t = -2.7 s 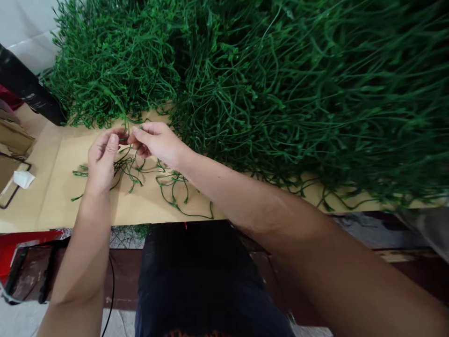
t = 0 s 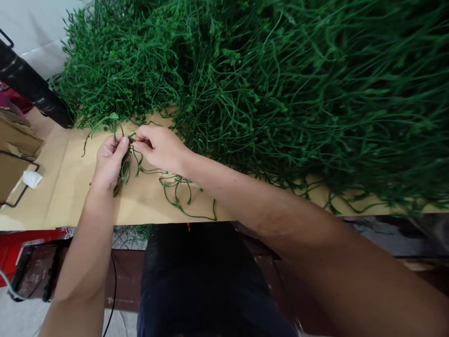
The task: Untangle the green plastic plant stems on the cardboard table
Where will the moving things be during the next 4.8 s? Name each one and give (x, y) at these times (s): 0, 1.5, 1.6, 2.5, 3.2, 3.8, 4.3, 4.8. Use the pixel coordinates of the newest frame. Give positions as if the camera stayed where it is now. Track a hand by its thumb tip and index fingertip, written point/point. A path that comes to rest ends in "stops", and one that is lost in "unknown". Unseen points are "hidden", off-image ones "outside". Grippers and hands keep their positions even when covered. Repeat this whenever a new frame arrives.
small bunch of green plastic stems: (126, 153) (130, 156) (131, 157) (132, 153) (132, 160) (135, 157) (136, 157) (143, 156)
left hand: (130, 136)/(127, 143) (134, 145)/(129, 157) (136, 146)/(131, 156) (142, 149)/(136, 157) (139, 141)/(142, 154) (136, 141)/(141, 157) (136, 141)/(141, 156) (153, 147)/(147, 161)
right hand: (134, 145)/(142, 148) (138, 151)/(142, 155) (134, 158)/(142, 158) (138, 157)/(144, 159) (138, 139)/(149, 153) (142, 130)/(155, 142) (144, 129)/(155, 143) (138, 148)/(154, 151)

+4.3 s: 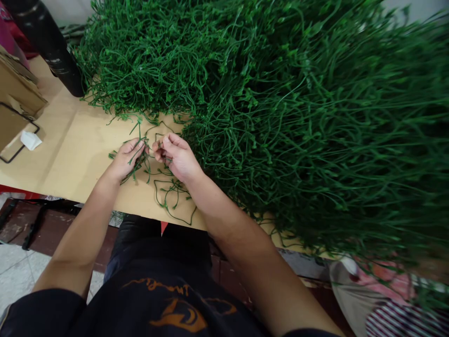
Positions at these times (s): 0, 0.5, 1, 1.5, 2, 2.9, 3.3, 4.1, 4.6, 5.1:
left hand: (148, 141)/(146, 153) (160, 149)/(151, 159) (155, 147)/(155, 152) (153, 140)/(148, 150) (153, 141)/(150, 149) (146, 134)/(147, 143) (157, 139)/(155, 145) (156, 140)/(151, 148) (159, 139)/(155, 149) (134, 127)/(134, 137)
right hand: (158, 133)/(163, 147) (147, 148)/(160, 154) (160, 137)/(168, 147) (149, 145)/(153, 155) (150, 143)/(154, 153) (151, 141)/(158, 149) (149, 156)/(153, 143) (155, 148)/(155, 156) (160, 146)/(155, 157) (199, 138)/(195, 149)

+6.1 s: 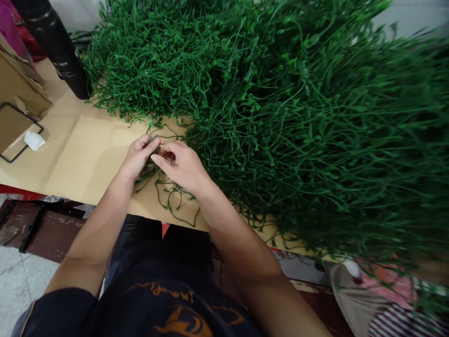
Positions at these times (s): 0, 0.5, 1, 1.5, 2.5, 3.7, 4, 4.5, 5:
small bunch of green plastic stems: (151, 157) (154, 155) (154, 157) (154, 147) (149, 143) (151, 149) (152, 149) (155, 146) (155, 143)
left hand: (162, 138)/(160, 143) (162, 139)/(160, 146) (162, 138)/(158, 147) (161, 123)/(158, 130) (152, 115)/(150, 124) (160, 122)/(159, 128) (155, 122)/(155, 127) (157, 122)/(158, 122) (153, 120)/(161, 119)
right hand: (154, 157)/(162, 162) (163, 150)/(162, 152) (163, 144)/(161, 151) (155, 128)/(158, 138) (331, 81)/(317, 72) (159, 143)/(154, 151) (155, 152)/(152, 160) (234, 121)/(234, 127) (171, 132)/(170, 118)

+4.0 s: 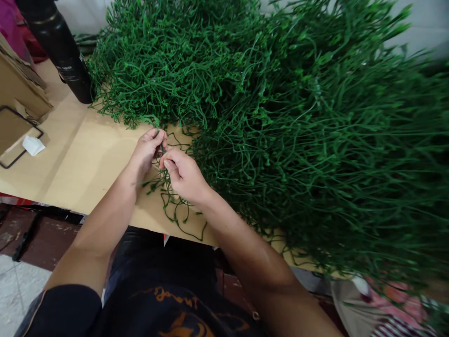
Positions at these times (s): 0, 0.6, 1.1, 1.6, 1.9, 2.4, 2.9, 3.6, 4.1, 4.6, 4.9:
small bunch of green plastic stems: (160, 159) (161, 155) (162, 152) (168, 151) (163, 153) (149, 151) (160, 150) (164, 144) (159, 143) (158, 150) (155, 151)
left hand: (162, 130)/(162, 136) (164, 130)/(166, 130) (161, 129)/(169, 128) (167, 128)/(168, 131) (167, 129)/(169, 133) (139, 118)/(141, 120) (154, 120)/(156, 125) (175, 131)/(176, 135) (156, 121)/(159, 124) (164, 119)/(167, 128) (151, 119)/(158, 128)
right hand: (164, 164)/(161, 172) (254, 137)/(251, 143) (181, 142)/(180, 127) (180, 139)/(179, 142) (167, 152)/(171, 157) (202, 161)/(207, 170) (176, 165)/(180, 158) (184, 151)/(184, 154) (189, 151)/(187, 155) (159, 164)/(164, 166) (171, 157)/(177, 174)

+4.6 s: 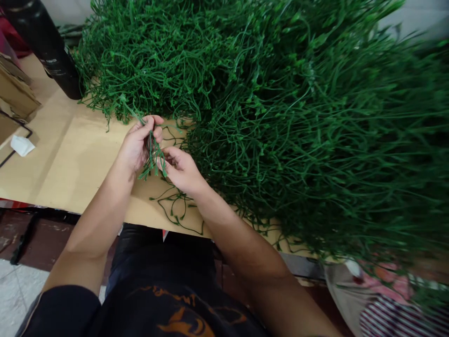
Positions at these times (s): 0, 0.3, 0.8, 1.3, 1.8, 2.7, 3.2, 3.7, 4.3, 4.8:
small bunch of green plastic stems: (151, 145) (148, 146) (122, 144) (131, 145) (142, 148) (142, 142) (152, 142) (155, 141) (155, 144) (138, 147)
left hand: (155, 113)/(159, 122) (143, 113)/(149, 122) (99, 100)/(114, 122) (117, 108)/(128, 123) (128, 108)/(140, 126) (123, 105)/(139, 122) (137, 108)/(154, 128) (136, 107)/(157, 128) (136, 107)/(153, 128) (113, 108)/(127, 129)
right hand: (152, 159)/(158, 161) (163, 151)/(171, 168) (134, 205)/(152, 214) (179, 150)/(184, 133) (158, 155)/(158, 165) (172, 152)/(173, 145) (160, 155)/(161, 161) (157, 152)/(165, 162) (161, 156)/(164, 165) (142, 210)/(148, 218)

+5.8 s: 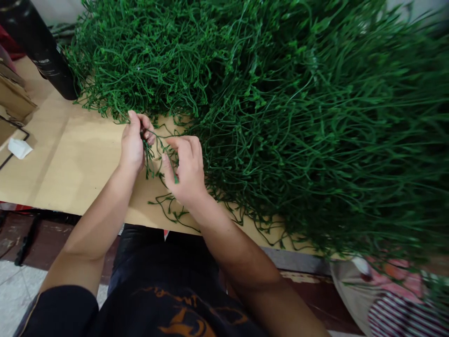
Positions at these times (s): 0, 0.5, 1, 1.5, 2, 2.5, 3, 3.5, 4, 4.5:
small bunch of green plastic stems: (148, 145) (147, 146) (153, 149) (155, 148) (151, 147) (147, 146) (147, 150) (143, 154) (133, 142) (152, 147)
left hand: (125, 103)/(146, 128) (125, 103)/(143, 127) (139, 107)/(154, 129) (146, 105)/(162, 133) unknown
right hand: (166, 157)/(166, 143) (201, 151)/(186, 144) (157, 159)/(157, 164) (160, 160)/(162, 165) (134, 209)/(136, 215) (152, 170)/(158, 157) (154, 172)/(160, 180) (142, 198)/(153, 208) (183, 152)/(187, 169) (161, 154)/(168, 161)

